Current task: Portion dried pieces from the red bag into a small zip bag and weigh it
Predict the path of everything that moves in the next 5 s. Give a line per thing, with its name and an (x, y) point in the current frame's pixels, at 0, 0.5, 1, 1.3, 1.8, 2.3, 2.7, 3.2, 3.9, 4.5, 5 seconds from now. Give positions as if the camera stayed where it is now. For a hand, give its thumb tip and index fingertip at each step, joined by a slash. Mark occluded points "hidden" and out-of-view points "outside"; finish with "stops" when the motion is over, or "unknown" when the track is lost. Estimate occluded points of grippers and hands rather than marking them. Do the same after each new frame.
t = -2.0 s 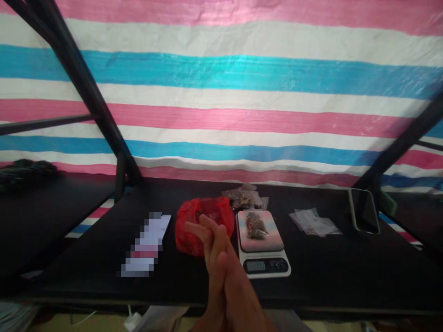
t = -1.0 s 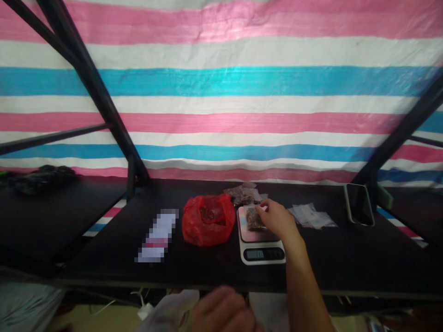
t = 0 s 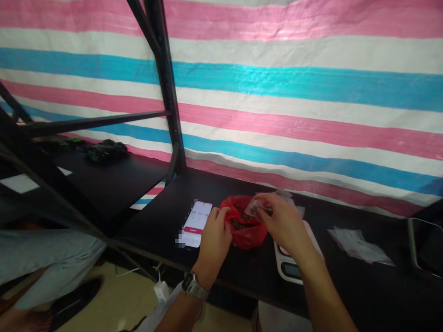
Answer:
small clear zip bag of dried pieces: (255, 209) (256, 215) (257, 225) (260, 231) (260, 228) (260, 218) (273, 218) (293, 227) (297, 235) stops
left hand: (223, 220)/(232, 210) (257, 234)/(257, 229) (256, 223)/(265, 232) (259, 227)/(263, 234) (259, 228)/(268, 236) (267, 226)/(267, 223) (262, 226)/(266, 214) (280, 220)/(285, 218) (268, 215)/(277, 219) (273, 216)/(281, 221) (268, 217)/(277, 221)
right hand: (260, 208)/(253, 199) (256, 210)/(252, 202) (254, 216)/(245, 221) (260, 220)/(251, 223) (259, 216)/(253, 221) (267, 216)/(260, 207) (281, 212)/(277, 216) (302, 219)/(300, 223) (311, 223)/(305, 225) (315, 220)/(308, 223) (311, 220)/(305, 223)

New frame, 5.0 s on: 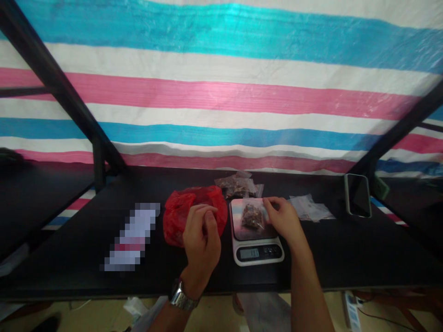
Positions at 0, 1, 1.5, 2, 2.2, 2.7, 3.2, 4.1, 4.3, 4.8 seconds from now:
small clear zip bag of dried pieces: (253, 217) (250, 199) (199, 211) (198, 220) (197, 222) (199, 223) (199, 220) (249, 216) (251, 218) (250, 220)
left hand: (208, 212)/(219, 214) (189, 214)/(189, 200) (190, 218)/(198, 213) (195, 215)/(210, 218) (194, 218)/(212, 220) (194, 220)/(199, 218) (199, 216)/(210, 218) (233, 216)/(239, 207) (227, 214)/(236, 209) (220, 215)/(228, 211)
right hand: (264, 198)/(261, 202) (261, 184)/(259, 192) (202, 189)/(206, 190) (193, 209)/(190, 214) (193, 211)/(189, 217) (198, 211)/(191, 218) (201, 209)/(193, 214) (260, 201)/(259, 204) (264, 200)/(261, 197) (286, 193)/(278, 191)

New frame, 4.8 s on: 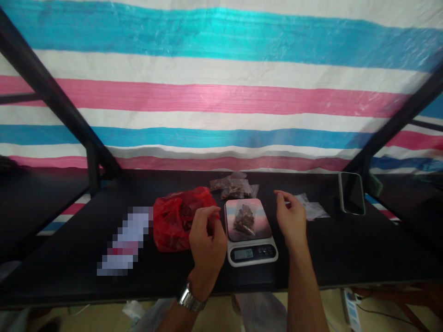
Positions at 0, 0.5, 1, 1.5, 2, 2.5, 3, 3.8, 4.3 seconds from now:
small clear zip bag of dried pieces: (244, 219) (244, 219) (244, 219) (244, 219) (242, 219) (211, 221) (180, 225) (181, 233) (178, 225)
left hand: (213, 216)/(220, 213) (192, 222)/(203, 221) (179, 223)/(190, 221) (186, 222)/(197, 221) (220, 232)/(233, 231) (221, 218)/(225, 207) (194, 220)/(199, 210) (195, 221)/(209, 219) (198, 218)/(204, 214)
right hand: (279, 193)/(273, 191) (269, 189)/(264, 189) (267, 189)/(262, 188) (265, 197)/(261, 195) (249, 199)/(247, 199) (219, 202)/(220, 207) (192, 212)/(186, 215) (198, 218)/(189, 220) (201, 211)/(196, 212)

